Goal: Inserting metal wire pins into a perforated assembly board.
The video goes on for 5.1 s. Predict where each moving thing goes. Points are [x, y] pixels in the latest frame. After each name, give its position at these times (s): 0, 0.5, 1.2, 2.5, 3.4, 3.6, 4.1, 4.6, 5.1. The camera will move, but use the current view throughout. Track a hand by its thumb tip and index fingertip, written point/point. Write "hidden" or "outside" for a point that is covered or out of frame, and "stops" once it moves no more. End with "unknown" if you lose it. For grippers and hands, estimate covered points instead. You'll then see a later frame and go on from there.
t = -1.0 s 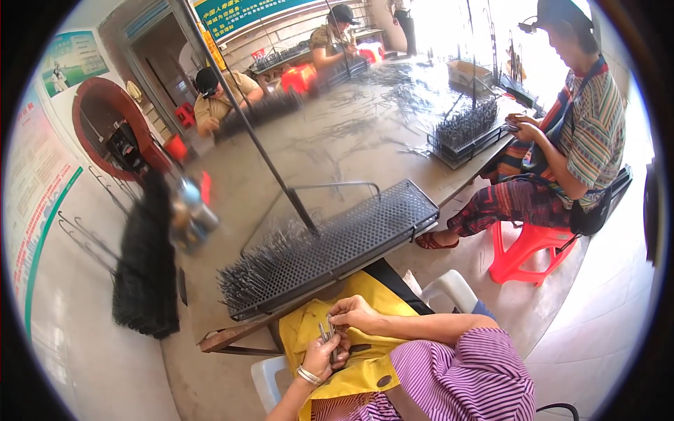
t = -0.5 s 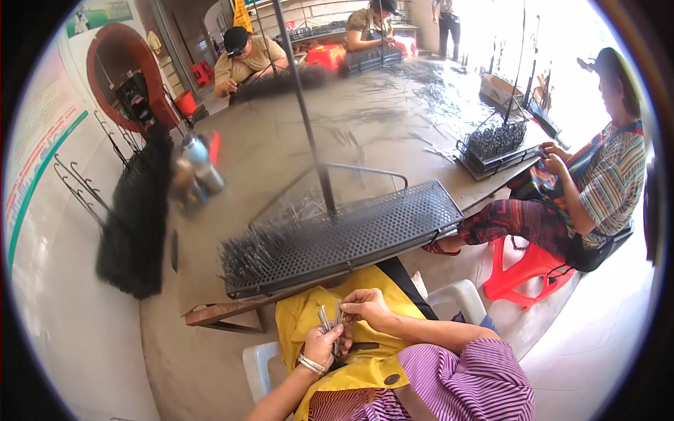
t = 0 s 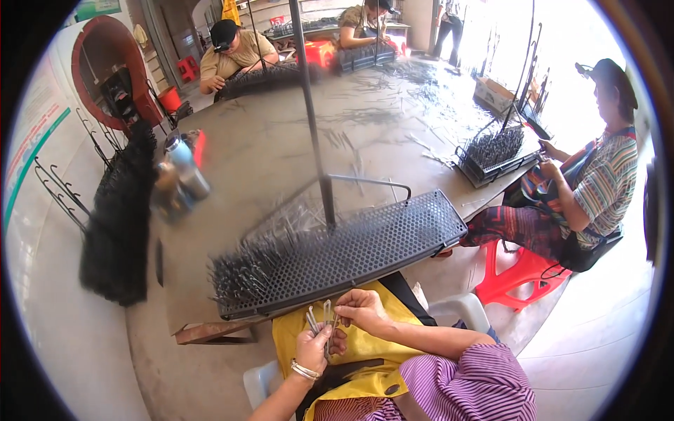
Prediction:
bunch of metal wire pins: [320, 332] [304, 331] [306, 317] stops
single metal wire pin: [336, 323] [331, 306] [340, 292] [311, 238] [304, 209] [310, 223] hidden hidden hidden
single metal wire pin: hidden hidden hidden hidden hidden hidden hidden [318, 276] [292, 245]
left hand: [329, 325]/[336, 327] [308, 325]/[313, 322] [312, 314]/[315, 305] [316, 319]/[325, 312] [314, 322]/[323, 316] stops
right hand: [336, 308]/[337, 307] [336, 286]/[336, 285] [358, 266]/[358, 267] [327, 219]/[326, 216] [316, 212]/[317, 209] [320, 214]/[322, 213] [308, 270]/[304, 254] [321, 260]/[319, 248] [301, 230]/[303, 223]

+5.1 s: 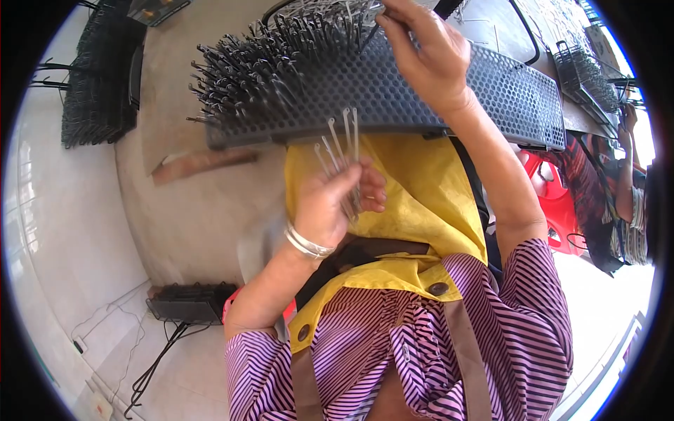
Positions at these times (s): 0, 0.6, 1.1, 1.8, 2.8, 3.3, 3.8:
single metal wire pin: [371, 35] [354, 27] hidden hidden hidden hidden hidden
single metal wire pin: hidden hidden [395, 36] [339, 30] hidden hidden hidden
single metal wire pin: hidden hidden hidden hidden [360, 140] [376, 34] [354, 25]
right hand: [395, 16]/[413, 5] [371, 43]/[364, 31] [415, 45]/[419, 35] [354, 25]/[355, 22] [367, 115]/[366, 110] [402, 22]/[404, 18] [366, 38]/[367, 34]

